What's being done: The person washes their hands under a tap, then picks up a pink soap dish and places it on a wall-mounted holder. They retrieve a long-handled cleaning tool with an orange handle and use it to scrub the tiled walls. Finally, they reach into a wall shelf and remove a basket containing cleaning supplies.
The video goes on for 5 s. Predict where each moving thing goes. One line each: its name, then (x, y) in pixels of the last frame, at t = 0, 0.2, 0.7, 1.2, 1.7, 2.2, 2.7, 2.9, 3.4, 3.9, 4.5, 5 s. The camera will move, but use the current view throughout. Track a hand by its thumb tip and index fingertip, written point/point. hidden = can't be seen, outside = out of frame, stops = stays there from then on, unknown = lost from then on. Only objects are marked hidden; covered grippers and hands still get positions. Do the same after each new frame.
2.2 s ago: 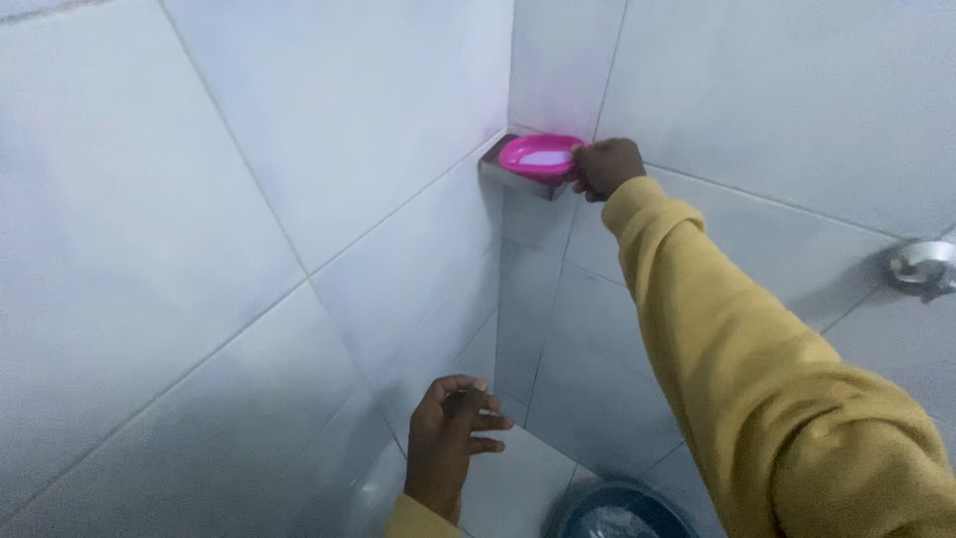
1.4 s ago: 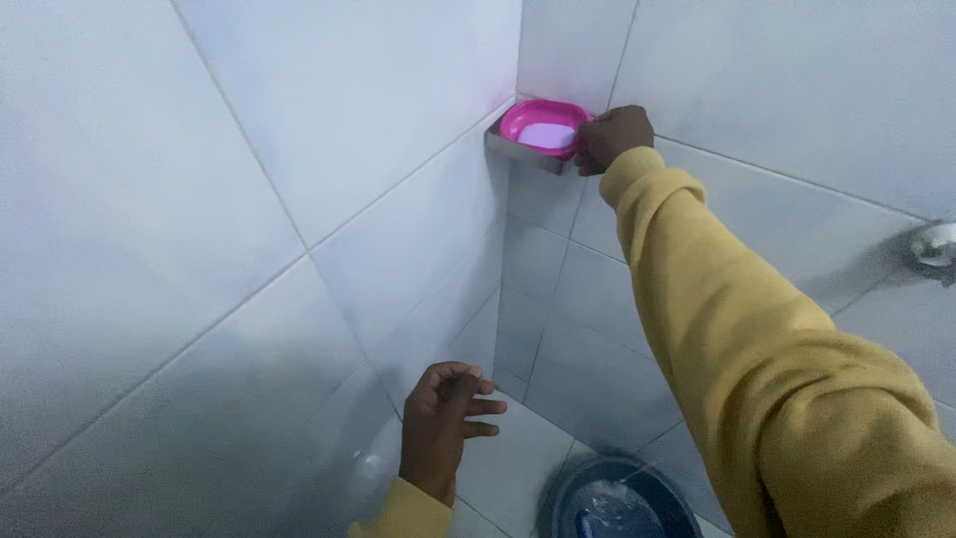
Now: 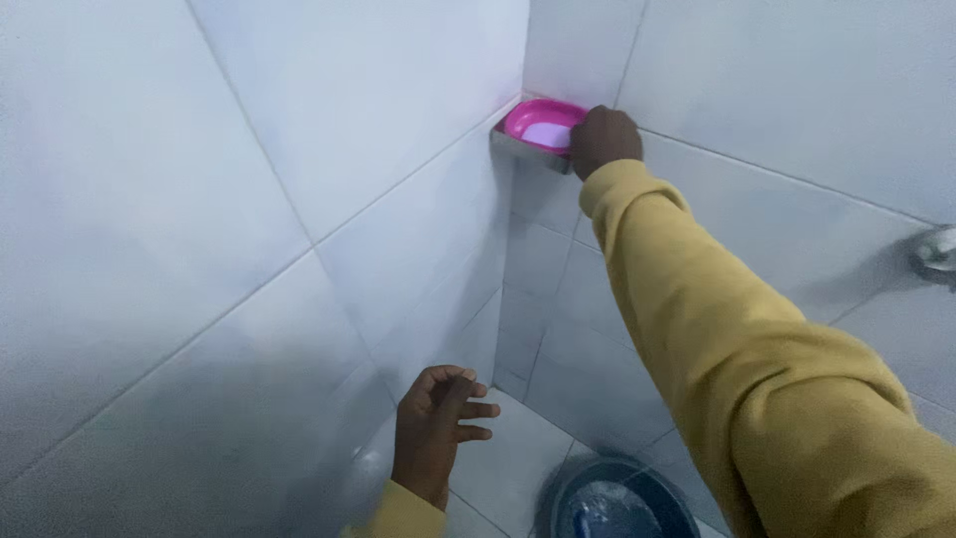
pink soap dish: (547, 126) (552, 126) (546, 114) (544, 122) (535, 121) (537, 173) stops
left hand: (469, 372)/(471, 373) (466, 374)/(468, 378) (466, 379)/(467, 383) (465, 374)/(468, 379) (468, 373)/(471, 379) (521, 304)/(523, 307) (488, 200)/(492, 233) (465, 176)/(507, 184) (479, 181)/(517, 192) (542, 308)/(551, 306) (665, 404)/(655, 400) (734, 470)/(725, 464)
right hand: (580, 138)/(590, 142) (586, 130)/(595, 138) (583, 119)/(585, 130) (581, 124)/(585, 132) (572, 117)/(592, 115) (563, 276)/(555, 282) (595, 326)/(583, 334) (593, 330)/(587, 335) (593, 342)/(587, 345) (610, 402)/(592, 404) (680, 500)/(659, 503) (757, 537)/outside

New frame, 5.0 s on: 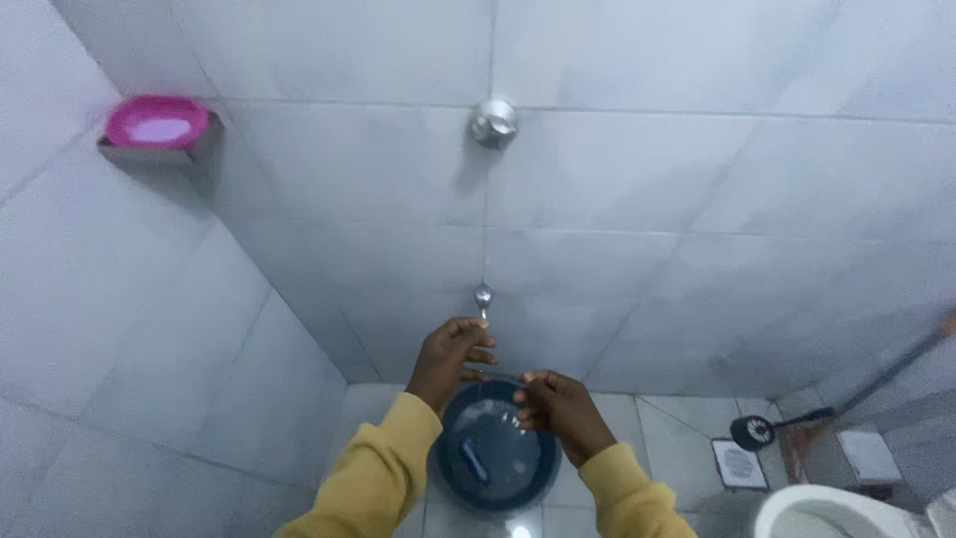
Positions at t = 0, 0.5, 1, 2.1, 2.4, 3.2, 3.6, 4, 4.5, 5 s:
left hand: (482, 329)/(486, 328) (579, 351)/(580, 353) (669, 364)/(666, 370) (717, 366)/(712, 375) (715, 372)/(716, 382) (716, 351)/(708, 361) (780, 362)/(772, 371) (841, 390)/(837, 399) (877, 397)/(864, 406) (879, 404)/(868, 414)
right hand: (527, 374)/(519, 385) (604, 393)/(595, 396) (685, 405)/(684, 416) (733, 411)/(729, 410) (729, 422)/(722, 420) (722, 405)/(717, 406) (792, 406)/(780, 411) (851, 445)/(836, 445) (884, 453)/(874, 452) (900, 479)/(888, 476)

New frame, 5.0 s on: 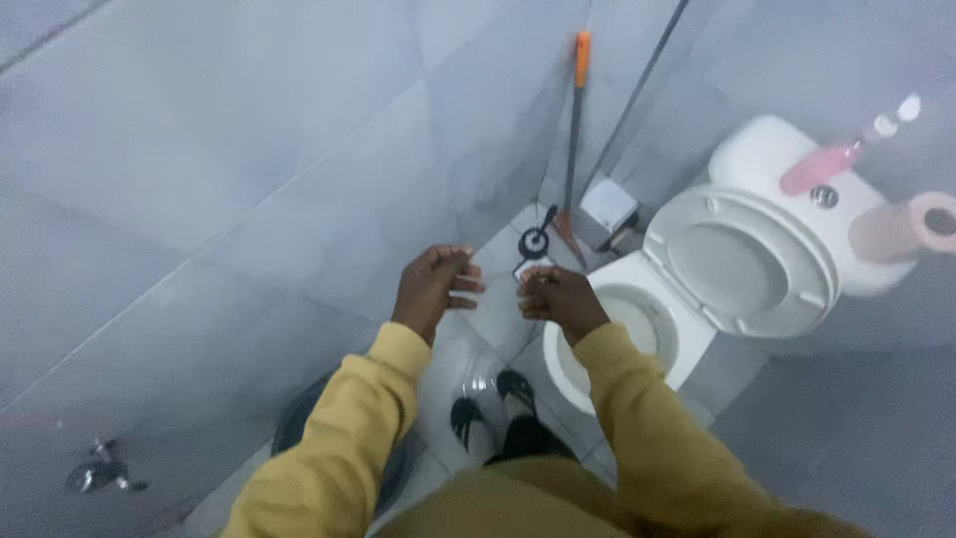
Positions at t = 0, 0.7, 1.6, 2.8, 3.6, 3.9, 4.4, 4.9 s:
black toilet brush with holder: (536, 239) (536, 239) (536, 239) (536, 239) (517, 233) (519, 232) (518, 223) (508, 212)
left hand: (466, 253)/(470, 259) (491, 243)/(491, 251) (500, 253)/(502, 263) (509, 263)/(514, 265) stops
right hand: (528, 282)/(524, 280) (530, 273)/(522, 275) (527, 279)/(520, 279) (529, 221)/(539, 212) (532, 227)/(543, 211) (533, 232)/(535, 217) (536, 223)/(538, 216) (523, 214)/(525, 206)

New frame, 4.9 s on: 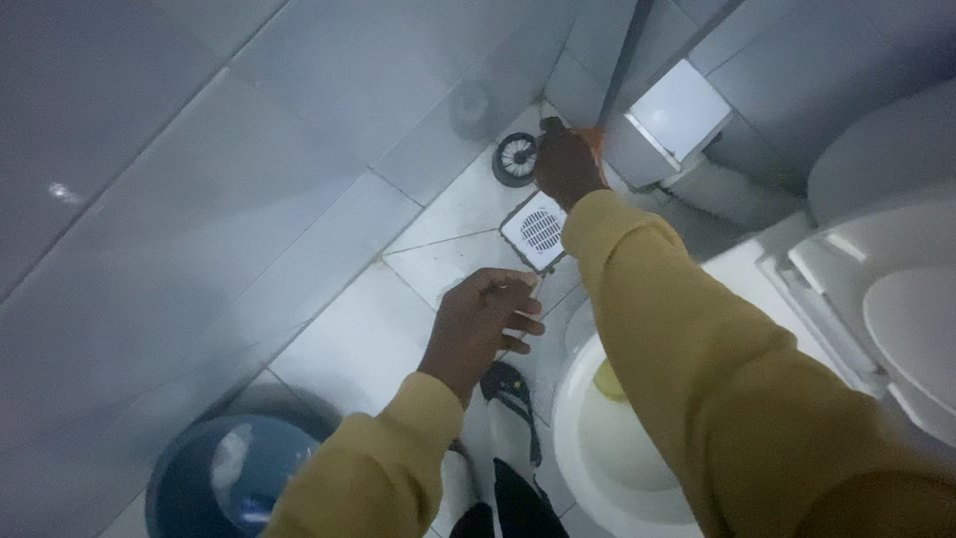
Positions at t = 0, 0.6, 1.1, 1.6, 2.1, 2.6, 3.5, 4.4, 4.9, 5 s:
black toilet brush with holder: (521, 157) (524, 153) (517, 156) (481, 205) stops
orange and grey long-handled squeegee: (630, 45) (630, 45) (630, 45) (630, 45) (630, 45) outside (677, 105) (623, 281) (574, 396) (564, 453)
left hand: (525, 288)/(529, 283) (523, 285)/(531, 285) (527, 286)/(530, 286) (526, 283)/(528, 287) (532, 281)/(539, 281) (544, 283)/(549, 278) (555, 290)/(562, 287) (575, 332)/(582, 322) (400, 464)/(417, 417) outside/(379, 480)
right hand: (539, 153)/(542, 139) (549, 156)/(553, 159) (538, 152)/(534, 140) (522, 142)/(552, 102) (614, 42)/(622, 34) outside (678, 56)/(696, 71) (625, 277)/(636, 263) (577, 345)/(589, 326) (556, 395)/(569, 373)

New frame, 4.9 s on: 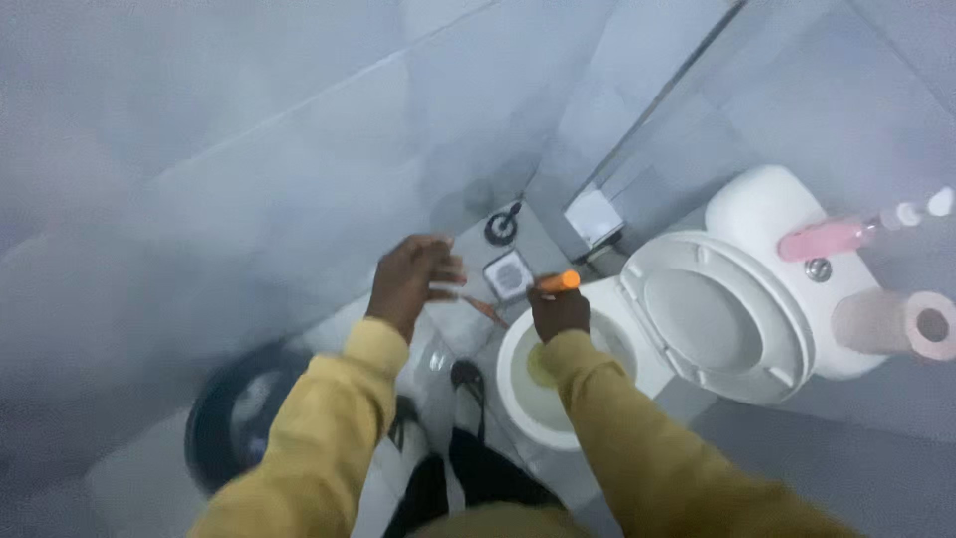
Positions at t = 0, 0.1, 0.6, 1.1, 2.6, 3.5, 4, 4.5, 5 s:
orange and grey long-handled squeegee: (526, 294) (516, 308) (412, 336) (282, 418) outside outside outside outside outside
left hand: (451, 239)/(454, 242) (428, 256)/(436, 259) (280, 337)/(299, 333) (106, 440)/(136, 424) outside outside outside outside outside
right hand: (534, 286)/(543, 279) (517, 303)/(526, 296) (428, 323)/(437, 314) (312, 365)/(327, 346) outside outside outside outside outside

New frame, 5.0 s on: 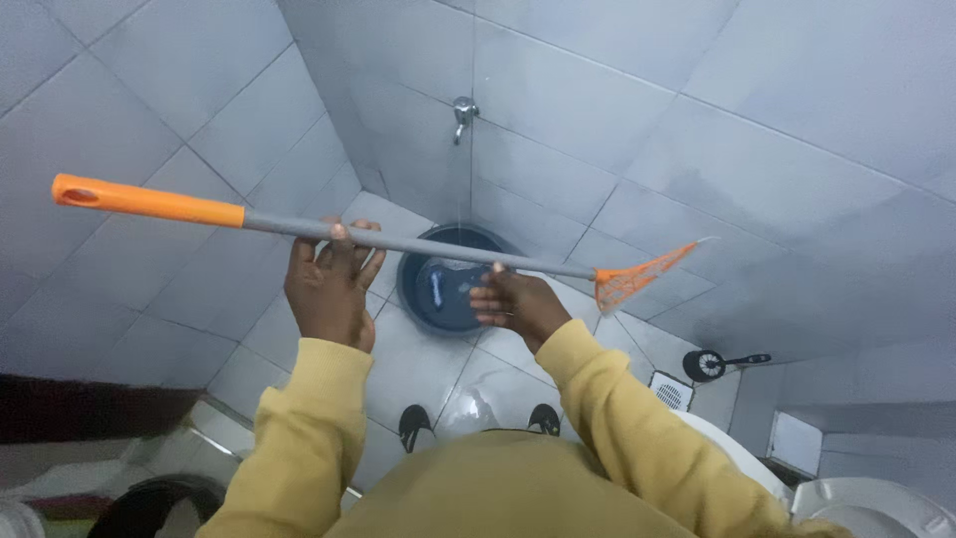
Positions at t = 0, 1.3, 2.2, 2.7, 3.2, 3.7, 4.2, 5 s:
orange and grey long-handled squeegee: (418, 247) (446, 276) (451, 247) (465, 253) (465, 261) (461, 271) (476, 260) (494, 242)
left hand: (344, 227)/(336, 223) (341, 267)/(349, 271) (384, 225)/(378, 211) (454, 236)/(454, 218) (460, 250)/(459, 229) (466, 266)/(467, 249) (482, 276)/(483, 257) (472, 237)/(504, 244)
right hand: (493, 267)/(483, 284) (547, 255)/(532, 271) (541, 265)/(530, 272) (530, 271)/(519, 274) (545, 214)/(524, 222) (474, 239)/(486, 211) (480, 219)/(507, 193) (505, 171)/(490, 175)

